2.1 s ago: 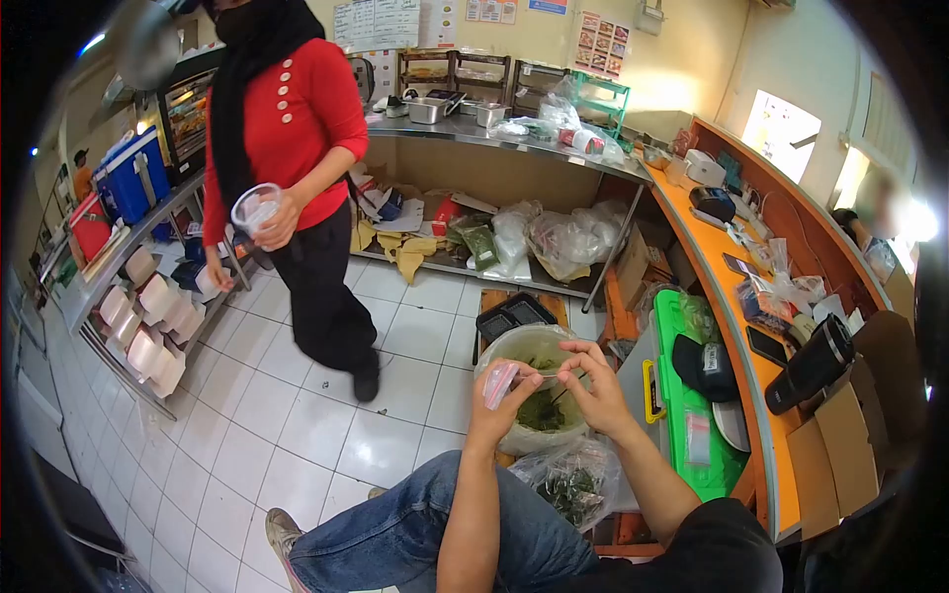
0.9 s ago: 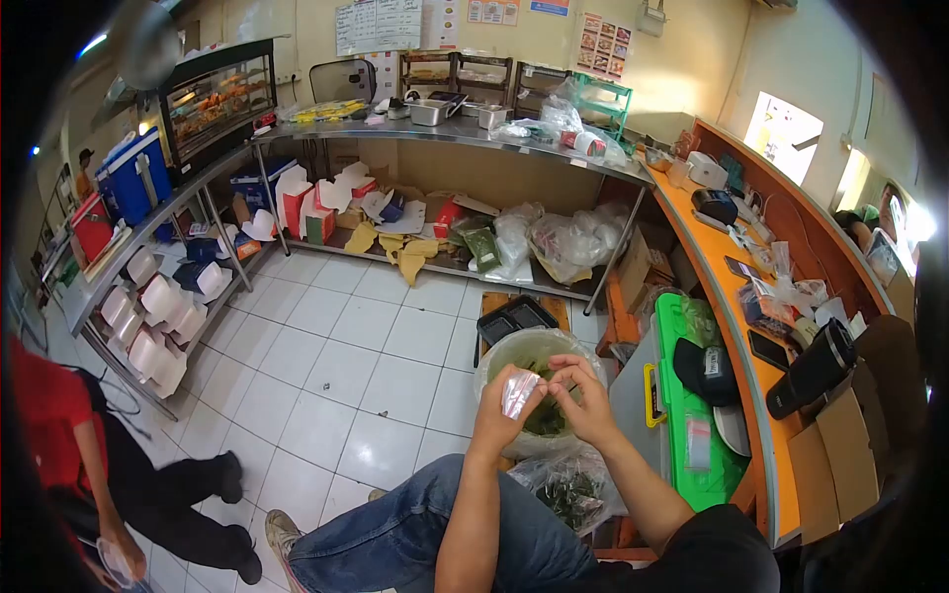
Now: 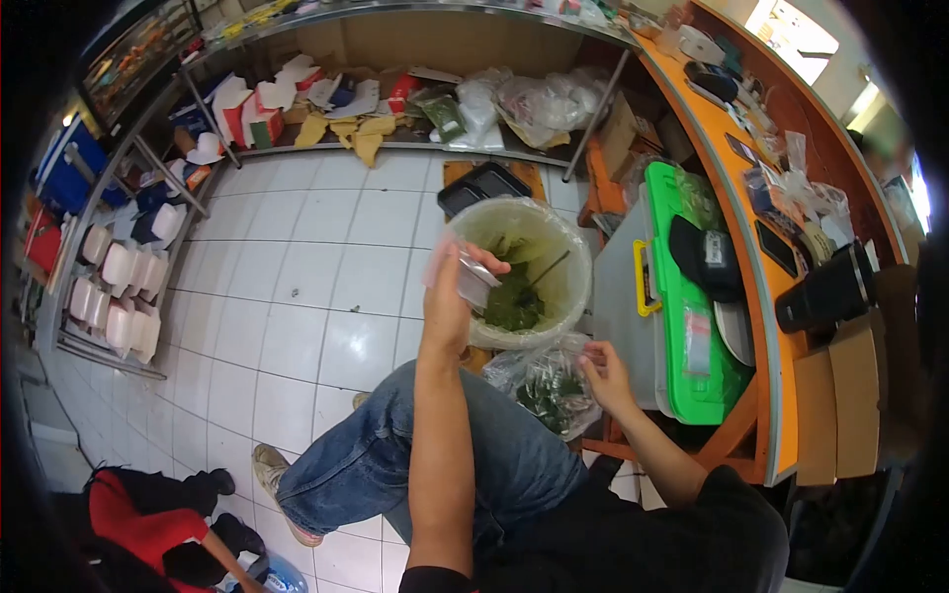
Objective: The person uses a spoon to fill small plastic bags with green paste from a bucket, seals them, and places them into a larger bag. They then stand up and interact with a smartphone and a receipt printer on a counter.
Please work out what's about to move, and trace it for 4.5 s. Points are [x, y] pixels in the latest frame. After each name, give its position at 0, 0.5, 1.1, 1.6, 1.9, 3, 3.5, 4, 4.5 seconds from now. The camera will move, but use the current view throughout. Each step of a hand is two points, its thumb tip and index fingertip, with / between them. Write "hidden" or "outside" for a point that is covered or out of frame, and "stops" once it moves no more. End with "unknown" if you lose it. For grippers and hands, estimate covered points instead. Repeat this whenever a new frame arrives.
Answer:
stack of small zip bags: [466, 276] [436, 266] [437, 268] [462, 273] [443, 270] [470, 275] [470, 278] [491, 280] [485, 278]
small clear zip bag: hidden hidden hidden [509, 293] [524, 291] [496, 263] [505, 278] stops
left hand: [455, 245]/[483, 254] [463, 247]/[469, 242] [473, 255]/[459, 265] [489, 263]/[491, 256] [466, 253]/[479, 262] [507, 283]/[496, 270] [509, 280]/[497, 278] [503, 284]/[483, 272] [513, 294]/[511, 273]
right hand: [583, 358]/[585, 353] [577, 291]/[569, 291] [591, 361]/[595, 347] [539, 264]/[532, 266] [544, 268]/[551, 249] [506, 275]/[510, 267] [520, 267]/[515, 281] [532, 284]/[541, 283] [539, 311]/[522, 293]

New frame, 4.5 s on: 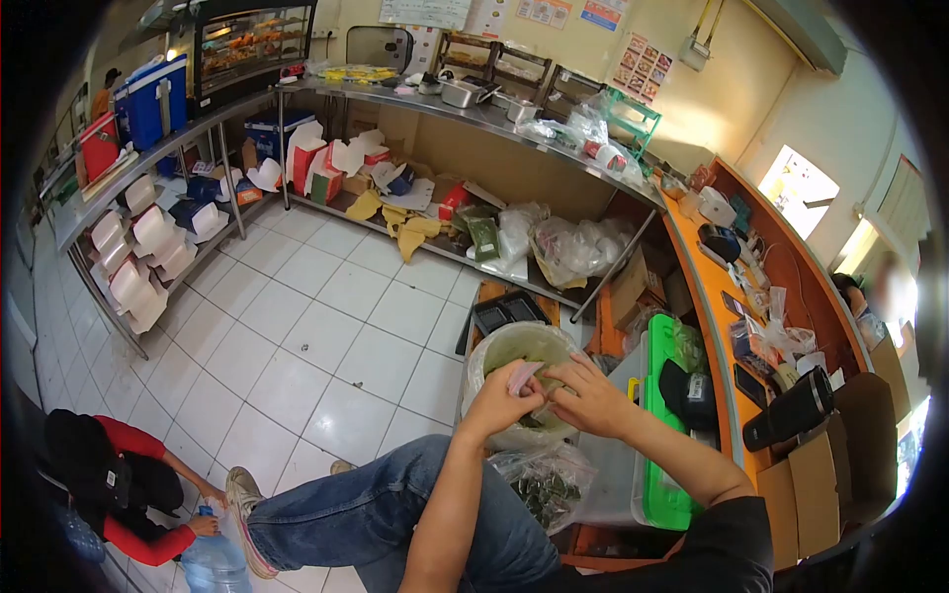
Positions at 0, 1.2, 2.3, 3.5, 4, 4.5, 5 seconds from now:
stack of small zip bags: [520, 380] [536, 392] [473, 359] [468, 360] stops
small clear zip bag: [540, 382] [551, 383] [501, 354] [497, 356] [480, 348] [490, 355] [490, 351]
black long-handled spoon: hidden hidden hidden [513, 413] [558, 412] hidden hidden
left hand: [540, 396]/[541, 380] [545, 392]/[546, 371] [502, 347]/[490, 352] [500, 345]/[474, 336] [489, 342]/[469, 358] stops
right hand: [559, 412]/[551, 395] [562, 358]/[528, 382] [544, 402]/[543, 399] [495, 408]/[493, 412] [544, 402]/[536, 410] [540, 399]/[537, 393] [522, 424]/[523, 423]

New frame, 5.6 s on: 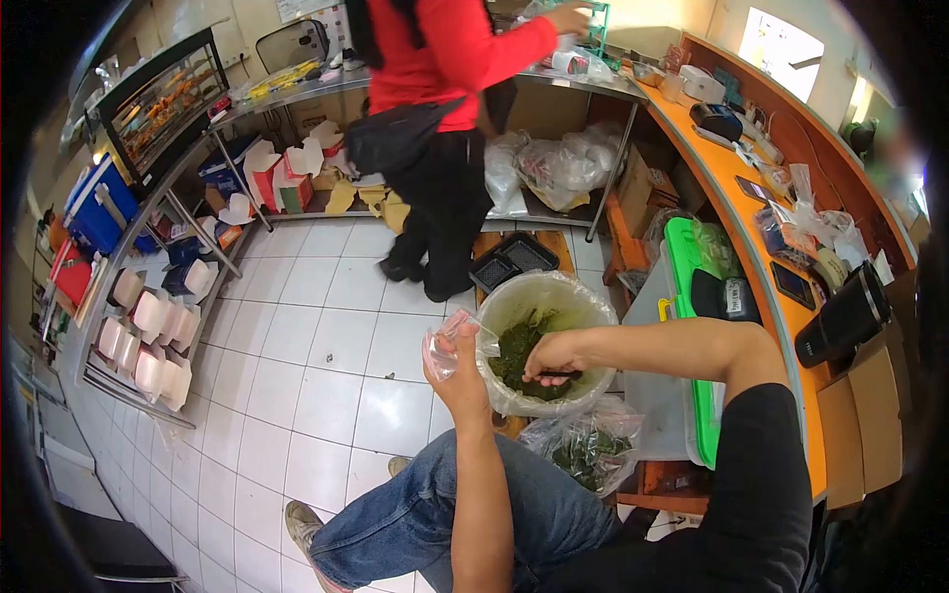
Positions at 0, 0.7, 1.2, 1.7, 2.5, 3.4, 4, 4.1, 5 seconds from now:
stack of small zip bags: [439, 353] [441, 353] [445, 352] [448, 351] [467, 347] [492, 346] [532, 369] [531, 369] [514, 353]
small clear zip bag: [472, 335] [474, 337] [478, 339] [483, 339] [500, 342] [517, 338] [555, 362] [554, 362] [538, 347]
black long-handled spoon: [549, 375] [612, 366] [613, 372] [607, 371] [609, 370] [609, 370] [613, 336] [608, 337] [567, 336]
left hand: [464, 323]/[456, 340] [472, 325]/[456, 347] [474, 327]/[457, 348] [479, 326]/[462, 347] [503, 331]/[477, 348] [534, 346]/[509, 333] [567, 376]/[548, 340] [566, 375]/[548, 338] [555, 359]/[532, 327]
right hand: [530, 376]/[528, 381] [617, 372]/[612, 376] [624, 378]/[625, 375] [618, 379]/[620, 378] [621, 377]/[623, 377] [621, 379]/[624, 379] [640, 339]/[637, 335] [636, 338]/[633, 335] [612, 335]/[600, 329]

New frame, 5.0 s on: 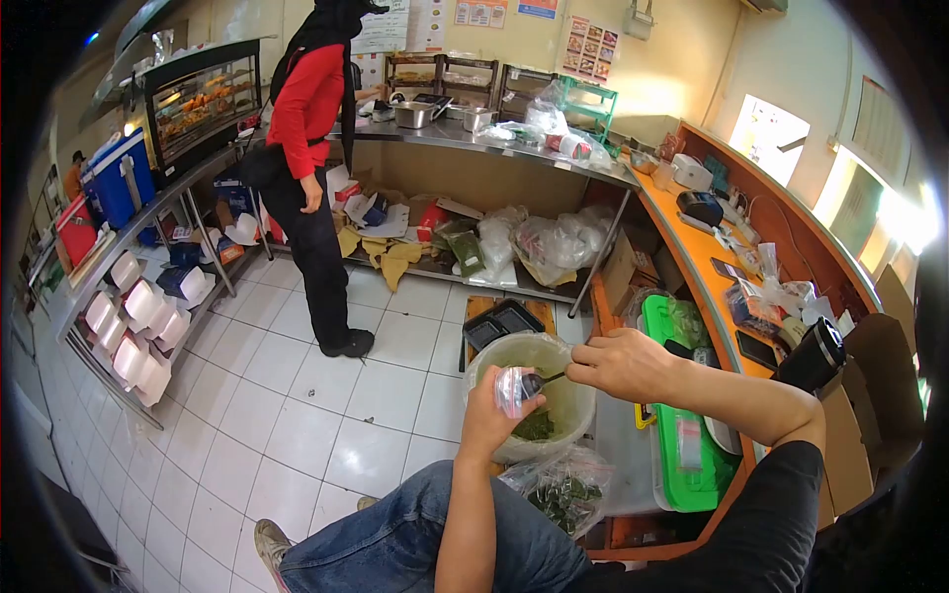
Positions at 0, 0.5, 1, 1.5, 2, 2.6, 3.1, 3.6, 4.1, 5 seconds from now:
small clear zip bag: [529, 388] [529, 386] [533, 394] [539, 403] [539, 389] [537, 393] [531, 394] [534, 403] [544, 412] [593, 414]
black long-handled spoon: [556, 377] [578, 368] hidden hidden hidden hidden hidden hidden hidden hidden
left hand: [543, 399]/[525, 371] [541, 397]/[519, 374] [547, 408]/[535, 389] [547, 418]/[532, 388] [536, 394]/[518, 386] [534, 393]/[521, 391] [533, 395]/[521, 394] [545, 404]/[533, 400] [542, 403]/[531, 402] [525, 383]/[515, 385]
right hand: [593, 377]/[584, 372] [610, 372]/[605, 364] [566, 397]/[563, 372] [556, 403]/[554, 396] [559, 375]/[558, 374] [559, 387]/[558, 383] [555, 392]/[556, 389] [548, 402]/[547, 400] [549, 409]/[551, 409] [609, 395]/[611, 394]

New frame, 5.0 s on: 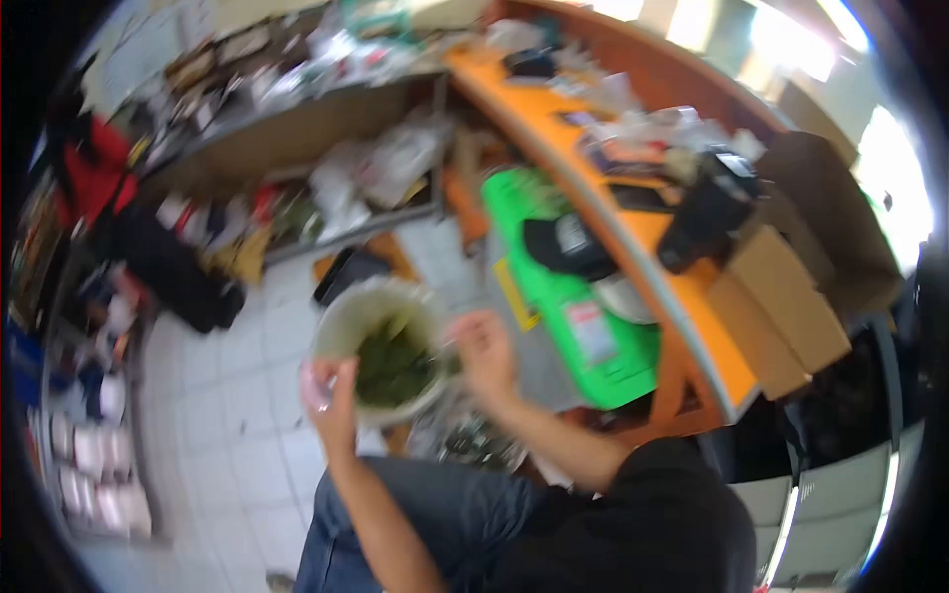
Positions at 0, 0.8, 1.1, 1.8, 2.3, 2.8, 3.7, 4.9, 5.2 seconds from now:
stack of small zip bags: [317, 385] [322, 379] [335, 384] [336, 375] [342, 377] [353, 368] [340, 369] [353, 356] [347, 357]
small clear zip bag: hidden hidden hidden [384, 363] [386, 367] [397, 346] [382, 369] [377, 348] [366, 355]
left hand: [347, 361]/[341, 367] [339, 363]/[343, 357] [358, 372]/[354, 371] [344, 366]/[366, 363] [366, 378]/[367, 365] [376, 370]/[366, 354] [374, 370]/[369, 362] [363, 358]/[345, 360] [366, 363]/[354, 357]
right hand: [454, 328]/[459, 324] [485, 392]/[490, 374] [407, 384]/[407, 358] [393, 344]/[389, 339] [388, 358]/[384, 342] [391, 347]/[382, 318] [379, 354]/[379, 353] [387, 349]/[395, 340] [383, 376]/[374, 367]

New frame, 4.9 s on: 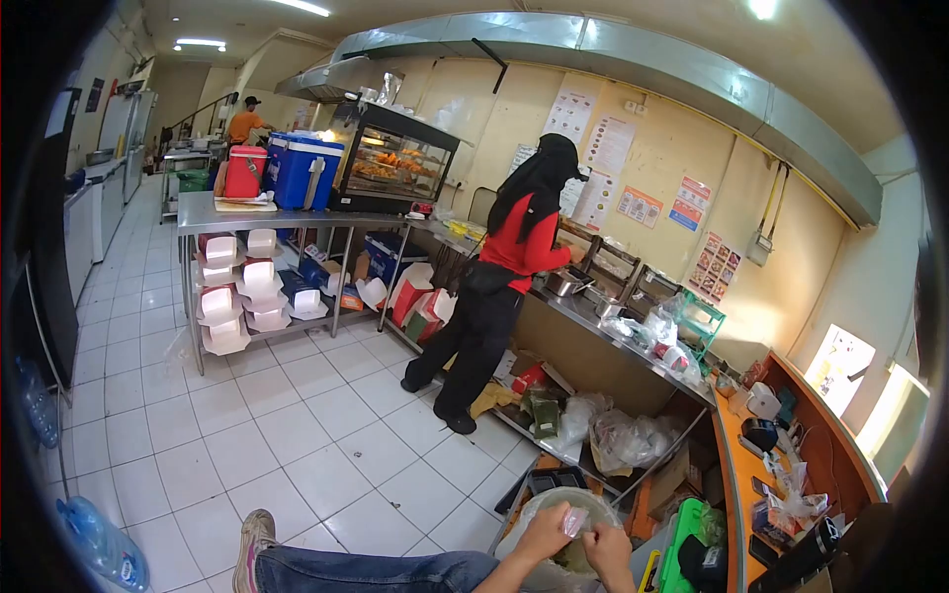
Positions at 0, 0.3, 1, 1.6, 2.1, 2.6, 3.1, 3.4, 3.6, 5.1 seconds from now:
stack of small zip bags: [574, 520] [569, 518] [581, 526] [583, 537] [581, 527] [579, 516] [565, 517] [527, 498] [515, 496] [509, 495]
small clear zip bag: [587, 529] [585, 526] [600, 531] [600, 549] [595, 540] [591, 531] [587, 521] [549, 493] [536, 490] [531, 497]
left hand: [578, 527]/[566, 518] [577, 530]/[570, 522] [597, 540]/[600, 523] [594, 551]/[587, 533] unknown
right hand: [590, 535]/[594, 535] [585, 543]/[588, 534] [594, 559]/[592, 549] [598, 558]/[586, 545] unknown

